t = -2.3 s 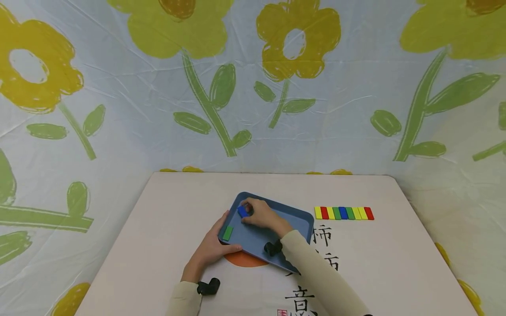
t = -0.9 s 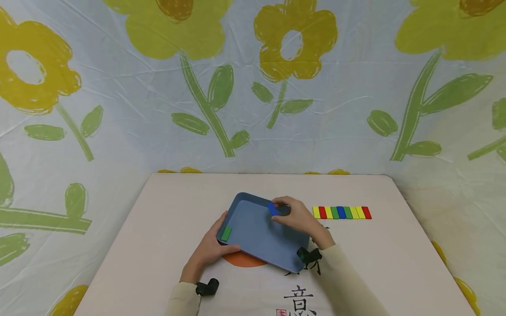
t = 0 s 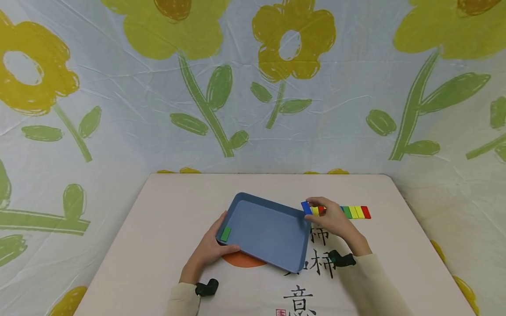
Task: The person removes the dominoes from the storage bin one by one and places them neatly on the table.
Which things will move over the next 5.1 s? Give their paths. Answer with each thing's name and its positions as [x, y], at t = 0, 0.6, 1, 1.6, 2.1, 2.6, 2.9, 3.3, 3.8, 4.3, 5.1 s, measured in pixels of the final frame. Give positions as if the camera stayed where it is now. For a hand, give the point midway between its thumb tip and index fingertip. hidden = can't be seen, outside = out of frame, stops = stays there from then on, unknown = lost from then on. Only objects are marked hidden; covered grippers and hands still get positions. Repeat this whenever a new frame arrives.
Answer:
blue domino: [307, 208] [334, 209] [347, 212] [368, 214] [374, 212] stops
right hand: [307, 210] [335, 210] [348, 214] [368, 217] [375, 215] [376, 214] [375, 214] [370, 208] [330, 201] [280, 208] [244, 225]

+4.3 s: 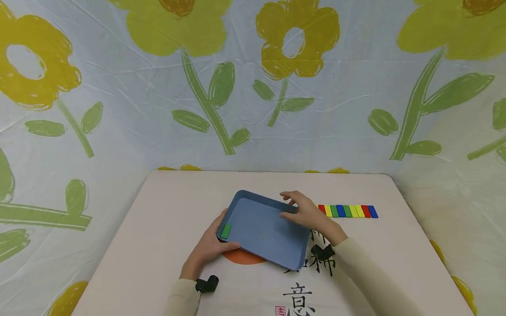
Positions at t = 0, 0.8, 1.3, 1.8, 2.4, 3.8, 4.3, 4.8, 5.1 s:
green domino: [226, 231] [226, 231] [226, 231] [226, 231] [230, 230] [232, 233] [242, 225] [261, 214] [277, 210]
right hand: [281, 206] [245, 222] [241, 227] [236, 235] [231, 234] [231, 235] [240, 227] [260, 215] [276, 212]

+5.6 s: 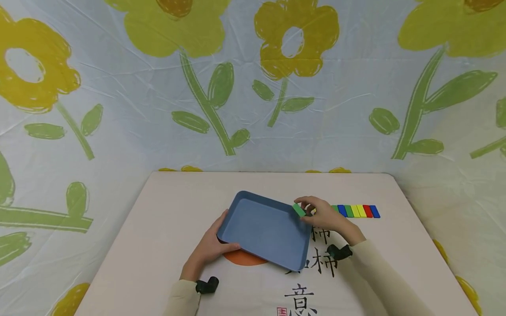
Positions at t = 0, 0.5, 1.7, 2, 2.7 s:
green domino: [299, 210] [327, 209] [368, 213] [379, 211] hidden
right hand: [300, 212] [327, 210] [368, 216] [379, 213] unknown

